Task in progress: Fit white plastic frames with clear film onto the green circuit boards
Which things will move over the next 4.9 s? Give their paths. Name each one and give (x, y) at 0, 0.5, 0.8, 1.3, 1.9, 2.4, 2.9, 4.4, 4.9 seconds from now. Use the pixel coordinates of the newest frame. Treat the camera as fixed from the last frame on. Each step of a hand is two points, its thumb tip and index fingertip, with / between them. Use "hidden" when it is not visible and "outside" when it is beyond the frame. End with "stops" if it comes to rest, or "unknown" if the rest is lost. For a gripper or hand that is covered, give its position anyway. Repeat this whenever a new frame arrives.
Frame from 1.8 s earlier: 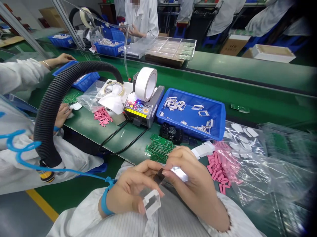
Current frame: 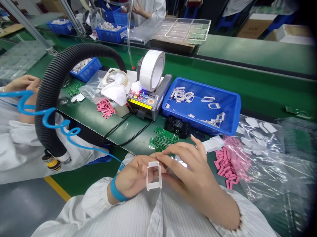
white plastic frame: (154, 176) (151, 171) (152, 173) (155, 167) (156, 157) (156, 160) (159, 170) (152, 169) (157, 175)
small dark glass panel: (159, 166) (180, 164) (179, 165) (158, 169) (156, 157) (156, 160) (159, 170) (152, 169) (157, 175)
small white square sheet: hidden hidden hidden hidden hidden (198, 151) (173, 164) (169, 166) (176, 168)
left hand: (145, 165)/(162, 170) (143, 160)/(163, 164) (144, 160)/(164, 166) (148, 158)/(165, 164) (147, 150)/(159, 149) (147, 152)/(163, 153) (152, 157)/(169, 167) (143, 152)/(161, 163) (150, 161)/(168, 171)
right hand: (162, 166)/(158, 160) (181, 172)/(182, 156) (183, 175)/(181, 156) (161, 176)/(162, 163) (156, 194)/(162, 146) (203, 158)/(204, 160) (174, 160)/(161, 156) (181, 169)/(176, 157) (188, 170)/(168, 160)

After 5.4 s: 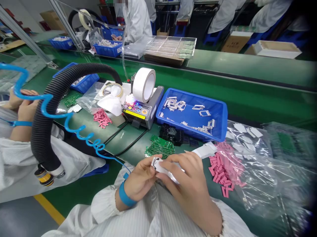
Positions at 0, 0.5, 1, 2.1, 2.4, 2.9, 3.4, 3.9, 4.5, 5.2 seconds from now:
white plastic frame: (158, 165) (158, 163) (160, 168) (151, 163) (154, 165) (135, 168) (123, 153) (133, 157) (136, 160) (100, 167)
small dark glass panel: hidden hidden hidden hidden hidden (134, 169) (123, 152) (134, 157) (136, 159) (99, 167)
small white square sheet: (161, 167) (157, 161) (160, 167) (151, 162) (153, 164) hidden hidden hidden hidden hidden
pink rubber strip: hidden hidden (213, 167) (158, 168) (160, 168) hidden hidden hidden hidden hidden
left hand: (154, 167)/(160, 156) (151, 156)/(159, 155) (152, 162)/(162, 158) (143, 160)/(152, 152) (149, 170)/(157, 162) (132, 168)/(138, 161) (121, 153)/(122, 150) (128, 161)/(137, 155) (133, 159)/(141, 156) (99, 170)/(99, 163)
right hand: (162, 168)/(160, 165) (199, 165)/(201, 167) (210, 165)/(207, 167) (154, 172)/(158, 160) (159, 168)/(159, 163) (140, 130)/(141, 130) (134, 122)/(139, 127) (136, 164)/(137, 171) (141, 177)/(139, 184) (142, 177)/(142, 182)

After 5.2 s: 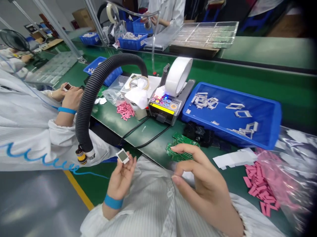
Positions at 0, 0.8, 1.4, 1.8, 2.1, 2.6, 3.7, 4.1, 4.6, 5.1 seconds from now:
white plastic frame: (123, 156) (177, 164) (154, 147) (164, 157) (173, 165) (187, 136) hidden hidden (308, 76) hidden
small dark glass panel: (122, 156) (178, 164) (154, 147) hidden hidden hidden hidden hidden hidden hidden
small white square sheet: hidden hidden hidden hidden (172, 164) (187, 136) hidden hidden hidden hidden
pink rubber strip: hidden hidden hidden hidden (180, 167) (186, 130) hidden hidden hidden hidden
green circuit board: hidden hidden hidden hidden (206, 148) (230, 126) (223, 130) (214, 119) outside outside
left hand: (121, 159)/(122, 152) (175, 165)/(176, 156) (151, 148)/(154, 143) (164, 160)/(165, 151) (177, 171)/(172, 152) (188, 135)/(191, 134) (185, 148)/(194, 149) (193, 143)/(196, 135) (183, 137)/(186, 137) (174, 141)/(174, 139)
right hand: (175, 174)/(177, 179) (187, 157)/(188, 164) (191, 145)/(190, 143) (186, 145)/(189, 143) (195, 148)/(193, 140) (208, 151)/(201, 139) (193, 136)/(187, 132) (193, 145)/(200, 140) (294, 94)/(297, 93) (270, 100)/(269, 103)

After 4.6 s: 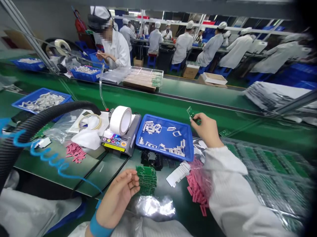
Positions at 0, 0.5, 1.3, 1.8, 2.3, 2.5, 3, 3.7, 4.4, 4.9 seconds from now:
green circuit board: (193, 117) (195, 121) (198, 133) (198, 133) hidden hidden hidden hidden hidden hidden
white plastic frame: hidden hidden (140, 188) (116, 202) outside outside outside outside outside outside
small dark glass panel: hidden hidden hidden hidden outside outside outside (132, 217) (138, 213) (137, 210)
left hand: (132, 174)/(135, 171) (127, 178)/(128, 174) (140, 184)/(144, 175) (112, 192)/(119, 188) outside/(17, 236) outside outside/(59, 227) outside outside outside/(140, 233)
right hand: (189, 123)/(190, 122) (183, 125)/(184, 126) (144, 195)/(146, 197) (157, 164)/(156, 164) outside outside outside (141, 202)/(140, 210) (145, 202)/(145, 212) (144, 197)/(143, 208)

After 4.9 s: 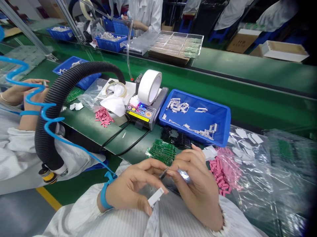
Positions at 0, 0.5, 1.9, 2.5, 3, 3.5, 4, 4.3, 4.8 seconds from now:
white plastic frame: (156, 197) (158, 188) (137, 179) (153, 197) (154, 194) (138, 157) (148, 172) (143, 155) (153, 152)
small dark glass panel: (164, 173) (164, 170) (158, 171) (161, 172) (161, 172) (150, 148) (154, 161) (170, 146) (153, 152)
left hand: (152, 217)/(168, 192) (155, 206)/(169, 186) (128, 169)/(149, 180) (148, 230)/(169, 194) (154, 223)/(169, 192) (134, 149)/(147, 152) (145, 168)/(156, 169) (139, 152)/(149, 145) (155, 159)/(148, 149)
right hand: (172, 165)/(169, 173) (170, 162)/(168, 168) (164, 188)/(163, 162) (167, 162)/(168, 169) (166, 161)/(167, 169) (171, 173)/(170, 181) (154, 167)/(151, 156) (166, 152)/(165, 143) (153, 156)/(160, 148)

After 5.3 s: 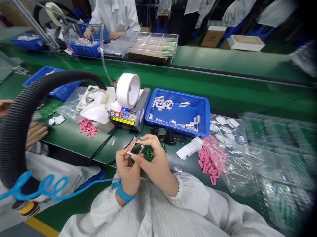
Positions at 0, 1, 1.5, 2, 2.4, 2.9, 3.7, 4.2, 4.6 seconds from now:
white plastic frame: (136, 149) (148, 160) (147, 168) (148, 163) (144, 170) (149, 179) (140, 169) (129, 157) (136, 176)
small dark glass panel: (136, 149) (147, 160) (148, 161) (148, 162) (144, 169) (149, 178) (140, 168) (129, 156) (136, 175)
small white square sheet: (182, 153) hidden hidden (182, 153) (182, 155) (161, 170) (147, 155) (139, 150) (152, 169)
left hand: (140, 153)/(132, 150) (142, 162)/(153, 150) (150, 171)/(157, 159) (142, 160)/(156, 153) (137, 172)/(151, 163) (140, 174)/(157, 174) (135, 168)/(146, 165) (123, 156)/(135, 151) (128, 170)/(145, 175)
right hand: (134, 154)/(140, 146) (175, 165)/(172, 158) (149, 176)/(142, 161) (181, 155)/(185, 156) (180, 154)/(183, 152) (162, 167)/(148, 161) (153, 155)/(146, 152) (160, 167)/(160, 173) (162, 169)/(152, 157)

